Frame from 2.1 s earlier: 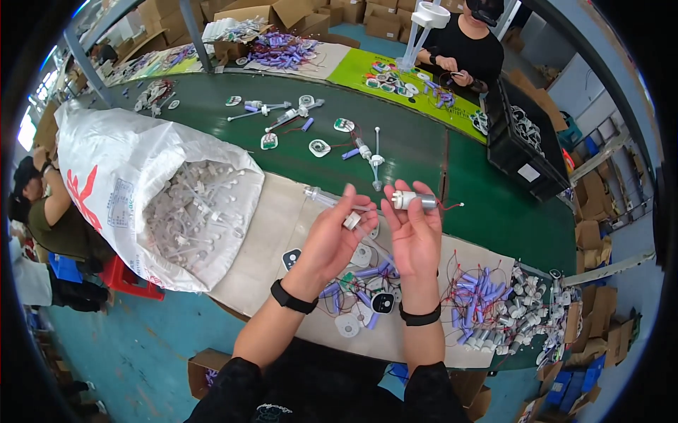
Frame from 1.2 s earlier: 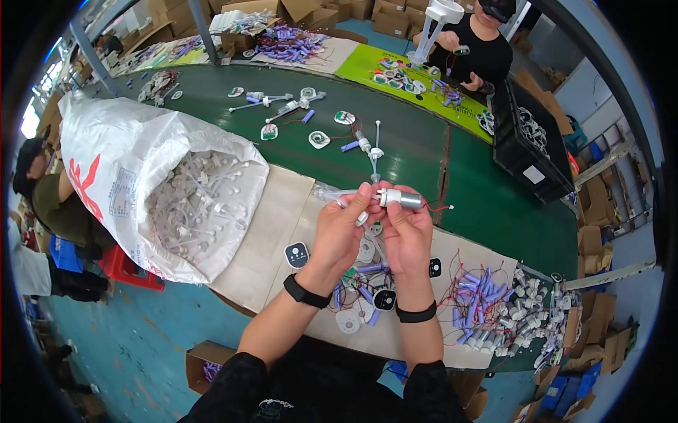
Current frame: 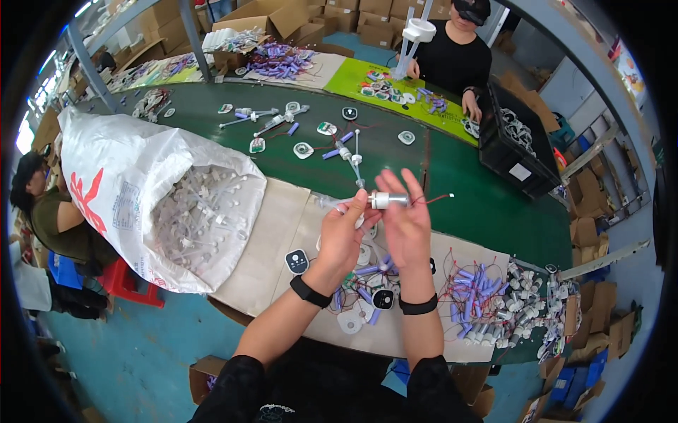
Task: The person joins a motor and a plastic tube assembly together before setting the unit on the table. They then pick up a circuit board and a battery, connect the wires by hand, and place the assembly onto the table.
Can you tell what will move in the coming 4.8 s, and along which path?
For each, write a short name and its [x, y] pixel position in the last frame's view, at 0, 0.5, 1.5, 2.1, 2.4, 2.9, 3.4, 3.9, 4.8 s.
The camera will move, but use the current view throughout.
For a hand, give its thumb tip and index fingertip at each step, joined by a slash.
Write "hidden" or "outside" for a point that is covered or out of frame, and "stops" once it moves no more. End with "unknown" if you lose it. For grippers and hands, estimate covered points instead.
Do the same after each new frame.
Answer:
silver and white pump motor: [389, 200] [474, 182] [484, 222] [483, 203] [478, 204] [485, 225] [493, 226] [504, 232] [497, 226]
clear plastic tube assembly: [344, 209] [456, 189] [455, 223] [453, 195] [445, 203] [435, 236] [438, 237] [452, 246] [447, 240]
left hand: [365, 191]/[374, 197] [398, 204]/[396, 205] [386, 153]/[377, 133] [379, 188]/[374, 176] [316, 221]/[316, 207] [277, 260]/[276, 245] [277, 262]/[276, 246] [276, 259]/[275, 244] [294, 260]/[290, 247]
right hand: [400, 197]/[401, 181] [502, 163]/[489, 164] [509, 203]/[501, 200] [520, 206]/[509, 198] [518, 209]/[508, 199] [541, 232]/[531, 220] [549, 230]/[539, 216] [559, 238]/[551, 225] [549, 228]/[542, 217]

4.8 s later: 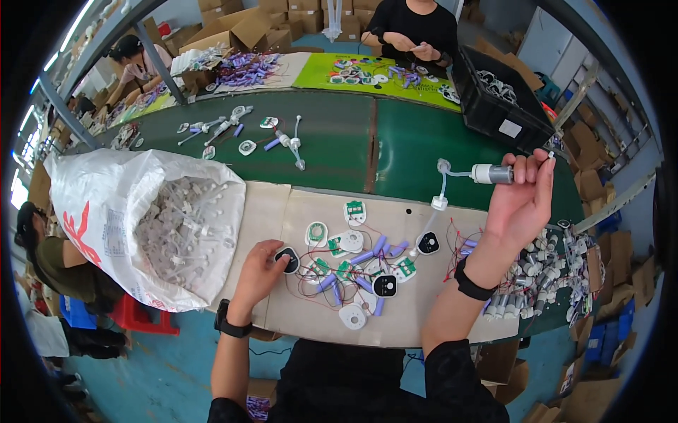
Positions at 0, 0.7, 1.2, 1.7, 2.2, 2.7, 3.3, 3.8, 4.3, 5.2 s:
silver and white pump motor: [493, 174] [505, 176] [497, 177] [446, 154] hidden hidden hidden hidden hidden hidden
clear plastic tube assembly: [440, 202] [446, 212] [444, 206] [433, 179] hidden hidden hidden hidden hidden [388, 212]
green circuit board panel with battery: [355, 211] [355, 211] [354, 205] [362, 133] [360, 142] [364, 141] [371, 141] [364, 139] [364, 137] [360, 134]
left hand: [285, 259]/[280, 246] [303, 249]/[291, 228] [356, 210]/[350, 190] [364, 132]/[359, 126] [357, 145]/[362, 141] [366, 149]/[364, 148] [368, 148]/[369, 138] [361, 146]/[358, 134] stops
right hand: [552, 164]/[540, 153] [561, 172]/[549, 158] [553, 165]/[540, 151] [452, 120]/[447, 114] [383, 144]/[382, 141] [376, 151]/[376, 148] [380, 148]/[379, 146] [376, 147]/[377, 143] [376, 145]/[375, 141] [372, 141]/[371, 139]

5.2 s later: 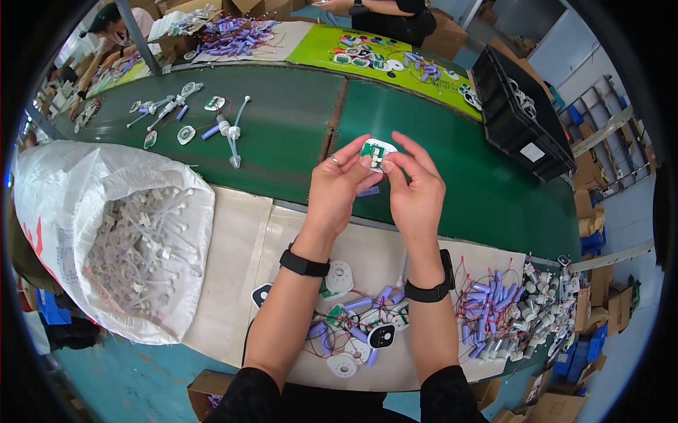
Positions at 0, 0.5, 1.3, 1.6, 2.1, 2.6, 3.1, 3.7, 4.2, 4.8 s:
silver and white pump motor: hidden hidden hidden hidden hidden [376, 168] [332, 135] [333, 159] stops
clear plastic tube assembly: [402, 270] [397, 269] [394, 258] [393, 230] [387, 220] [384, 215] [339, 155] [341, 180] stops
green circuit board panel with battery: [377, 154] [381, 154] [381, 154] [376, 155] [377, 158] [381, 106] [308, 101] [299, 135] stops
left hand: [368, 159]/[366, 139] [375, 157]/[372, 139] [374, 158]/[371, 138] [368, 157]/[364, 138] [372, 160]/[369, 141] [371, 104]/[367, 91] [293, 99]/[289, 89] [257, 289]/[249, 266] [259, 301]/[254, 278] [247, 290]/[244, 279]
right hand: [389, 162]/[388, 157] [390, 162]/[390, 157] [390, 162]/[389, 156] [387, 163]/[385, 155] [387, 164]/[386, 158] [474, 160]/[478, 142] [536, 197]/[536, 180] [538, 285]/[540, 264] [526, 321]/[529, 309] [438, 303]/[438, 276]

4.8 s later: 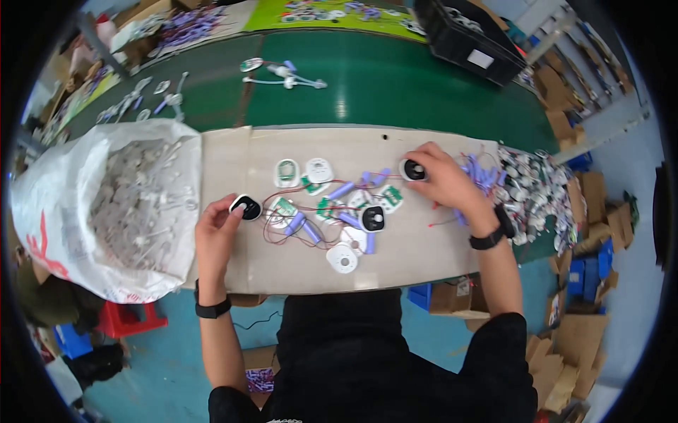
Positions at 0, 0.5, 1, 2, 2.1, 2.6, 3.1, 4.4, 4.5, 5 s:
silver and white pump motor: hidden hidden hidden [360, 101] [366, 94] [397, 82] [358, 79] [345, 87] stops
clear plastic tube assembly: hidden hidden hidden hidden hidden [142, 167] [313, 102] [303, 97] stops
black-faced control panel with battery: [246, 208] [214, 195] [220, 196] [234, 198] stops
left hand: [237, 211]/[233, 203] [204, 191]/[205, 188] [208, 190]/[210, 191] [145, 244]/[137, 231] [140, 227]/[133, 210] [151, 175]/[150, 158] [306, 85]/[315, 81] [309, 71]/[320, 80] [315, 71]/[322, 81] [317, 71]/[323, 78]
right hand: [417, 186]/[408, 158] [509, 185]/[507, 169] [505, 164]/[502, 147] [368, 100]/[365, 65] [370, 100]/[368, 66] [408, 82]/[411, 58] [358, 81]/[353, 67] [335, 97]/[335, 76] stops

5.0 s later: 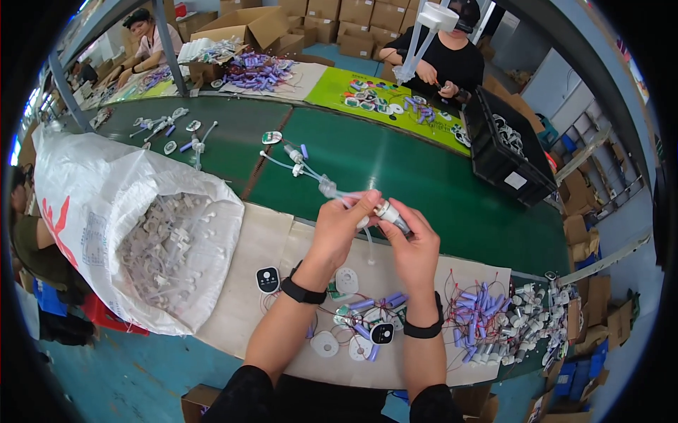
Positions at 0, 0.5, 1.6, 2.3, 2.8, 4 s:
silver and white pump motor: [391, 216] [385, 214] [462, 235] [476, 241] [493, 253] [520, 273]
clear plastic tube assembly: [357, 217] [350, 205] [438, 248] [447, 253] [461, 261] [484, 287]
black-faced control panel with battery: [267, 280] [267, 280] hidden [257, 284] [248, 282] [270, 302]
left hand: [376, 195]/[378, 200] [376, 197]/[375, 198] [330, 265]/[330, 250] [260, 292]/[263, 268] [232, 286]/[242, 263] [430, 277]/[426, 271]
right hand: [384, 223]/[392, 202] [392, 221]/[390, 203] [506, 209]/[495, 202] [523, 218]/[514, 200] [543, 234]/[535, 215] [575, 268]/[570, 245]

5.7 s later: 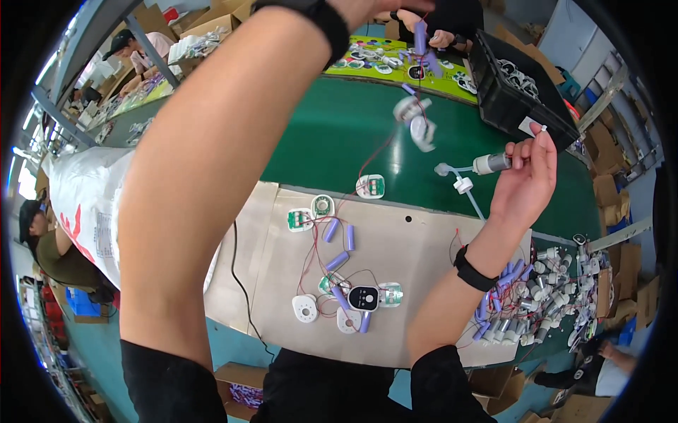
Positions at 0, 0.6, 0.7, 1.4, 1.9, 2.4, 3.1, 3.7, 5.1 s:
silver and white pump motor: [492, 164] [473, 161] [472, 161] [454, 158] [394, 176] hidden hidden hidden [400, 140]
clear plastic tube assembly: [463, 185] [452, 183] [453, 182] [441, 178] [405, 197] [396, 197] hidden hidden [410, 185]
black-faced control panel with battery: [420, 129] [391, 144] [394, 149] [397, 157] [384, 158] [379, 159] [373, 160] [373, 160] hidden
green circuit board panel with battery: hidden [402, 67] [380, 75] [359, 131] [362, 142] [364, 141] [354, 136] [359, 139] [350, 141]
left hand: outside [404, 65]/[404, 54] [386, 76]/[384, 66] [358, 123]/[361, 126] [354, 139]/[364, 135] [357, 142]/[361, 134] [360, 141]/[363, 143] [354, 138]/[354, 125] [349, 140]/[350, 130]
right hand: [548, 140]/[538, 126] [510, 127]/[499, 117] [508, 128]/[498, 120] [466, 115]/[460, 112] [384, 141]/[384, 141] [374, 142]/[374, 139] [371, 145]/[373, 142] [377, 142]/[378, 137] [359, 148]/[359, 144]

